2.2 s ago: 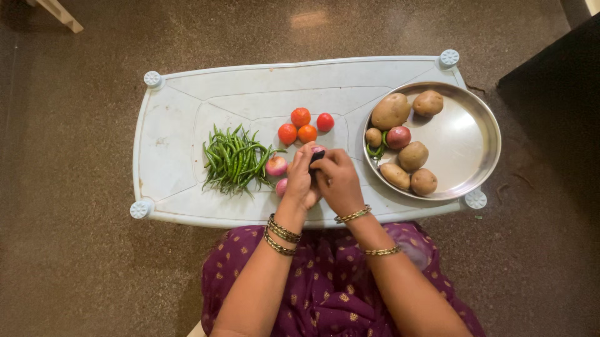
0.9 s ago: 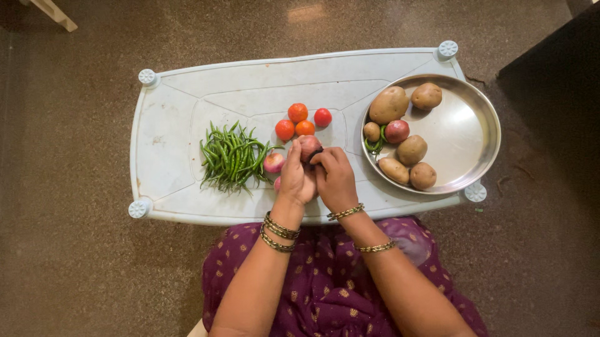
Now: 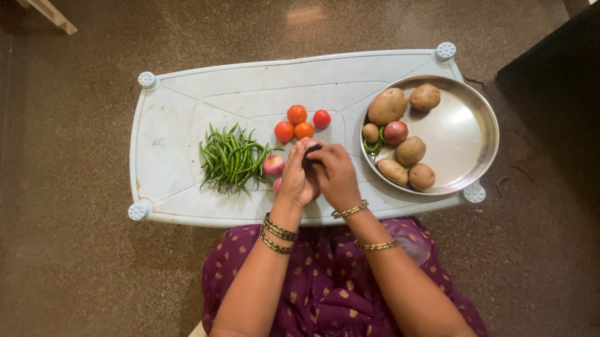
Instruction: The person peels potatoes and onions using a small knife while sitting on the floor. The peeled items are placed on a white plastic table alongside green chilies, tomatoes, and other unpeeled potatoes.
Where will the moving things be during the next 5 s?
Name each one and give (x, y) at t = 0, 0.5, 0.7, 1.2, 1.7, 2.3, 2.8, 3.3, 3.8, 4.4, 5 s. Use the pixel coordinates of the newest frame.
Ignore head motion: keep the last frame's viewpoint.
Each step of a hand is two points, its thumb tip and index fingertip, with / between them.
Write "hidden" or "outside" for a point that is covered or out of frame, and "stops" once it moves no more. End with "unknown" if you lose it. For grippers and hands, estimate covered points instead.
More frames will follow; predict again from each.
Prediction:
red onion with skin: (309, 152) (322, 162) (328, 160) (309, 150) (317, 151) (314, 151) (319, 161) (320, 157) (311, 149) (316, 153) (314, 161)
small black peeling tool: (310, 154) (324, 147) (334, 145) (310, 157) (333, 152) (308, 157) (322, 147) (327, 144) (312, 155) (325, 150) (315, 152)
left hand: (297, 143)/(310, 139) (311, 147)/(322, 143) (334, 160)/(324, 145) (299, 142)/(308, 145) (308, 146)/(314, 142) (295, 142)/(309, 137) (304, 145)/(321, 143) (321, 150)/(316, 142) (297, 142)/(304, 137) (303, 145)/(313, 140) (297, 143)/(316, 141)
right hand: (316, 164)/(314, 155) (329, 152)/(329, 145) (341, 145)/(335, 146) (313, 166)/(312, 161) (336, 150)/(337, 142) (310, 171)/(306, 165) (326, 155)/(325, 150) (334, 148)/(331, 143) (317, 162)/(316, 159) (331, 152)/(330, 143) (319, 159)/(313, 154)

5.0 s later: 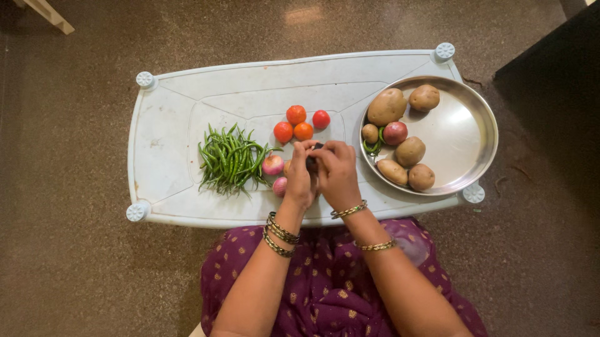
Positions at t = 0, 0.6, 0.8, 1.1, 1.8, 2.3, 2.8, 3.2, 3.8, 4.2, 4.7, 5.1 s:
small black peeling tool: (314, 153) (329, 149) (313, 156) (318, 156) (313, 152) (318, 150) (330, 148) (308, 158) (329, 149) (335, 151) (313, 150) (334, 150)
left hand: (296, 144)/(315, 142) (313, 148)/(314, 143) (300, 143)/(305, 143) (297, 146)/(303, 143) (301, 145)/(308, 136) (305, 145)/(316, 141) (325, 155)/(318, 145) (294, 143)/(302, 139) (308, 146)/(315, 143) (311, 151)/(317, 141) (295, 144)/(317, 141) (312, 148)/(322, 142)
right hand: (318, 160)/(312, 154) (331, 150)/(329, 139) (314, 166)/(312, 162) (326, 159)/(324, 158) (318, 161)/(315, 155) (323, 158)/(318, 152) (338, 148)/(333, 144) (313, 167)/(309, 163) (336, 152)/(333, 144) (342, 152)/(336, 142) (315, 166)/(309, 158) (338, 146)/(334, 144)

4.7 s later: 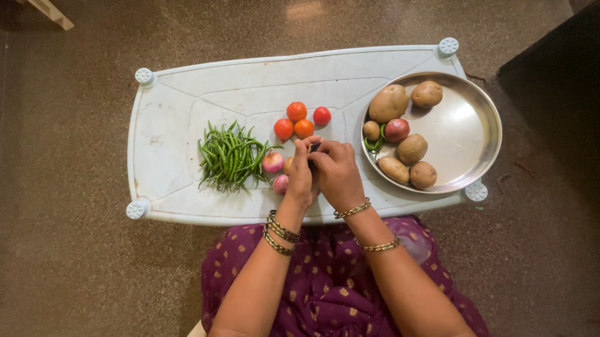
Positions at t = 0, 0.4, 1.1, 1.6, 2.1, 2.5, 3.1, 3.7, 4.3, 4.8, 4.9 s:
red onion with skin: (324, 156) (326, 158) (310, 149) (320, 151) (314, 151) (318, 162) (317, 159) (312, 150) (320, 157) stops
small black peeling tool: (314, 148) (335, 148) (320, 151) (336, 147) (307, 154) (320, 148) (321, 145) (314, 154) (324, 150) (309, 152) (312, 149)
left hand: (296, 142)/(318, 139) (313, 146)/(323, 140) (298, 141)/(304, 137) (311, 145)/(318, 139) (290, 140)/(310, 136) (303, 144)/(321, 141) (310, 145)/(314, 140) (301, 142)/(307, 136) (311, 146)/(316, 140) (289, 143)/(313, 141) (295, 145)/(317, 144)
right hand: (316, 164)/(310, 156) (339, 144)/(335, 142) (323, 159)/(323, 155) (339, 149)/(336, 137) (307, 171)/(302, 161) (326, 152)/(321, 149) (323, 154)/(322, 149) (321, 157)/(321, 151) (332, 151)/(330, 144) (309, 166)/(305, 158) (314, 163)/(310, 155)

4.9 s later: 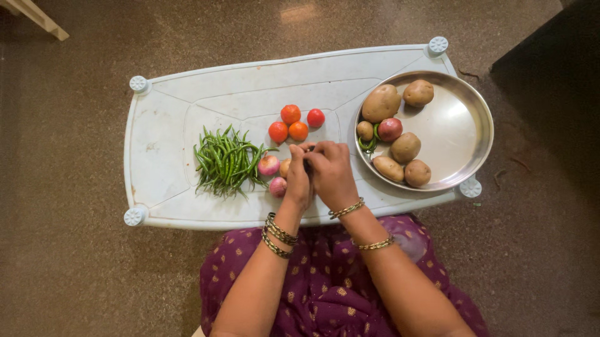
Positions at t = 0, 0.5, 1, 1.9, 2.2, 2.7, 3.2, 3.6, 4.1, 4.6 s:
red onion with skin: (318, 158) (319, 159) (307, 148) (315, 152) (315, 155) (316, 159) (310, 152) (306, 149) (313, 152) (314, 153)
small black peeling tool: (308, 151) (328, 147) (306, 158) (323, 144) (313, 147) (324, 146) (312, 148) (309, 157) (326, 150) (326, 150)
left hand: (291, 147)/(314, 145) (312, 151)/(313, 142) (293, 143)/(301, 137) (305, 144)/(313, 133) (287, 142)/(315, 139) (287, 145)/(312, 140) (299, 146)/(308, 140) (294, 143)/(300, 136) (304, 146)/(311, 136) (290, 142)/(316, 142)
right hand: (311, 164)/(306, 157) (334, 145)/(331, 142) (308, 166)/(305, 162) (329, 148)/(325, 144) (308, 169)/(301, 157) (331, 146)/(328, 142) (314, 157)/(314, 153) (315, 159)/(311, 157) (333, 150)/(329, 141) (306, 164)/(302, 157)

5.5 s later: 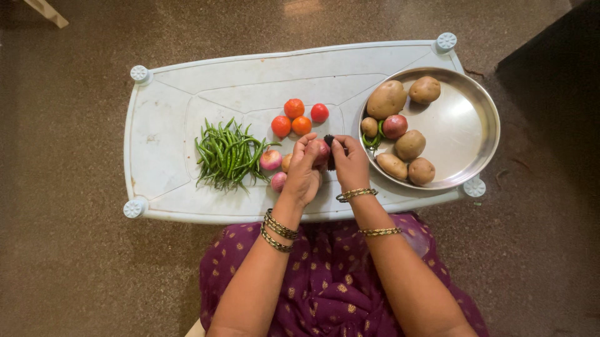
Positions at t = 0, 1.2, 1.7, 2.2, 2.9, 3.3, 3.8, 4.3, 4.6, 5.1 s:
small black peeling tool: (330, 148) (335, 147) (313, 146) (320, 143) (307, 151) (320, 145) (313, 144) (316, 143) (328, 142) (304, 147)
left hand: (313, 143)/(314, 135) (310, 141)/(315, 131) (299, 139)/(313, 135) (292, 140)/(314, 139) (293, 139)/(306, 133) (295, 138)/(306, 133) (297, 139)/(314, 134) (292, 138)/(316, 139) (306, 140)/(314, 139) (286, 138)/(310, 137)
right hand: (333, 142)/(331, 141) (338, 140)/(336, 135) (314, 158)/(309, 153) (325, 146)/(322, 143) (308, 162)/(306, 159) (325, 150)/(324, 144) (317, 153)/(314, 146) (320, 150)/(318, 144) (333, 140)/(329, 139) (306, 164)/(300, 154)

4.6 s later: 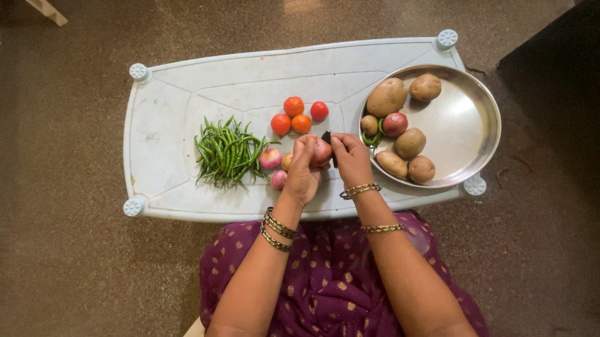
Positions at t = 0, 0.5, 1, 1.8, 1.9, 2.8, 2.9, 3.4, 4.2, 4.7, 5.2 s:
red onion with skin: (319, 152) (318, 152) (317, 152) (306, 149) (307, 149) (311, 152) (312, 152) (314, 154) (320, 166) (323, 173) (320, 173)
small black peeling tool: (328, 141) (304, 146) (325, 139) (304, 153) (307, 151) (313, 142) (315, 142) (325, 140) (323, 152) (325, 165) (341, 163)
left hand: (306, 139)/(314, 138) (286, 137)/(310, 136) (298, 140)/(313, 138) (291, 135)/(305, 141) (294, 136)/(305, 138) (300, 139)/(318, 136) (291, 137)/(318, 138) (287, 140)/(309, 139) (318, 162)/(323, 158) (313, 167)/(323, 163) (309, 165)/(322, 163)
right hand: (334, 139)/(329, 138) (306, 163)/(300, 154) (332, 141)/(328, 137) (311, 163)/(306, 158) (313, 159)/(308, 155) (315, 157)/(310, 149) (307, 164)/(300, 153) (331, 144)/(329, 141) (326, 159)/(324, 147) (329, 175)/(328, 160) (342, 164)/(340, 154)

